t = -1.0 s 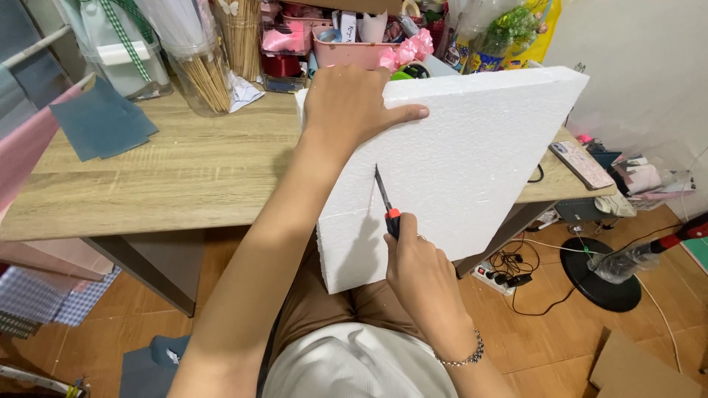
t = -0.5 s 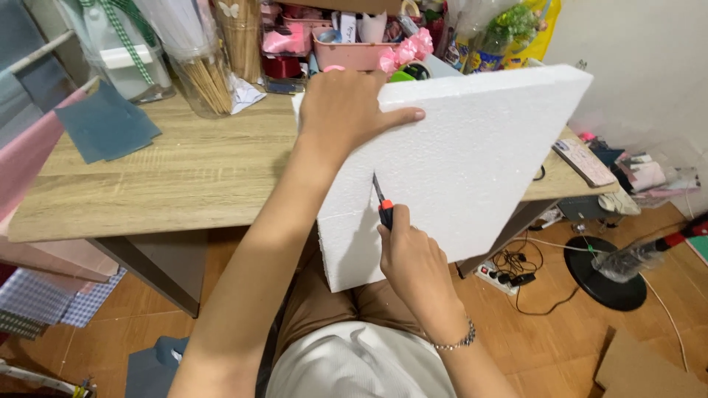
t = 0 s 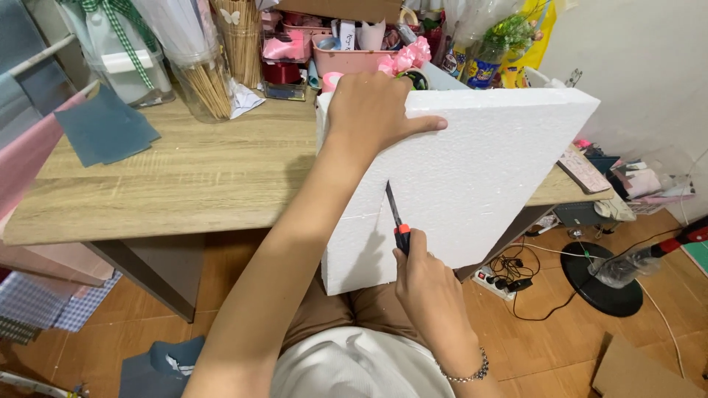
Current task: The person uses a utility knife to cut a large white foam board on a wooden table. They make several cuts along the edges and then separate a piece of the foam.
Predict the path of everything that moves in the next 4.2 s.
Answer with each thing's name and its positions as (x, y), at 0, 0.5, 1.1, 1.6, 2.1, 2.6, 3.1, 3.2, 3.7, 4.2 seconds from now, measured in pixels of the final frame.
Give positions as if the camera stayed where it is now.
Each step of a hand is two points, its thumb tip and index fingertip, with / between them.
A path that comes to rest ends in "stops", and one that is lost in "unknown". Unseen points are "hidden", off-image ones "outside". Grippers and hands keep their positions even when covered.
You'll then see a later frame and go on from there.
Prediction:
large white foam board: (439, 186) (444, 189) (527, 158) (420, 87) (430, 23) (377, 127) (364, 155) (364, 152) (349, 162) (344, 161)
black and red utility knife: (403, 232) (409, 262) (472, 298) (470, 279) (489, 270) (460, 275) (410, 282) (406, 280) (393, 279) (368, 283)
left hand: (447, 126)/(387, 111) (444, 142)/(383, 115) (434, 71)/(389, 54) (267, 85)/(263, 103) (242, 72)/(252, 84) (260, 167)/(260, 187) (261, 191)/(280, 204) (263, 197)/(288, 210) (258, 217)/(267, 219) (249, 218)/(231, 204)
right hand: (398, 255)/(411, 256) (407, 284)/(413, 279) (471, 322)/(467, 300) (468, 295)/(463, 283) (486, 285)/(476, 299) (458, 290)/(449, 295) (411, 295)/(408, 282) (406, 293)/(398, 284) (386, 290)/(386, 283) (358, 289)/(364, 280)

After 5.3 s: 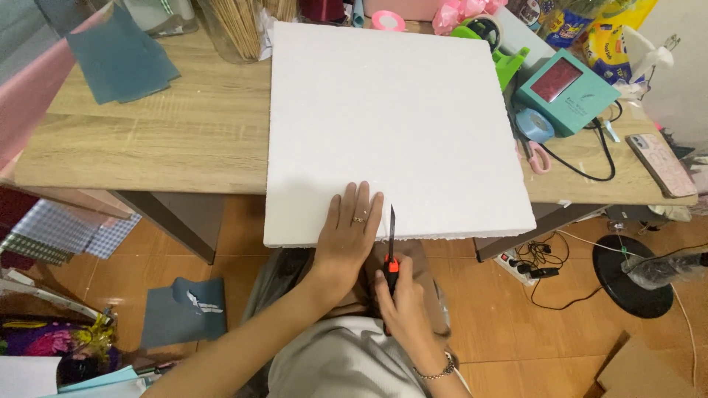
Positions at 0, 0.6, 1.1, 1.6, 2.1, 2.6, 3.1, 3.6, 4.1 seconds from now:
large white foam board: (391, 124) (392, 136) (389, 129) (385, 127) (389, 130) (405, 130) (407, 131) (410, 131) (417, 133)
black and red utility knife: (392, 269) (397, 274) (380, 265) (379, 268) (381, 272) (404, 255) (409, 257) (413, 240) (416, 248)
left hand: (358, 225)/(377, 194) (368, 213)/(380, 197) (359, 207)/(374, 194) (351, 198)/(368, 187) (356, 196)/(371, 179) (375, 209)/(386, 168) (375, 202)/(391, 167) (383, 211)/(390, 168) (391, 215)/(394, 167)
right hand: (380, 274)/(383, 270) (386, 277)/(391, 269) (368, 268)/(375, 269) (367, 271)/(373, 273) (370, 274)/(380, 282) (392, 257)/(400, 267) (397, 260)/(404, 268) (400, 245)/(406, 257) (402, 253)/(412, 268)

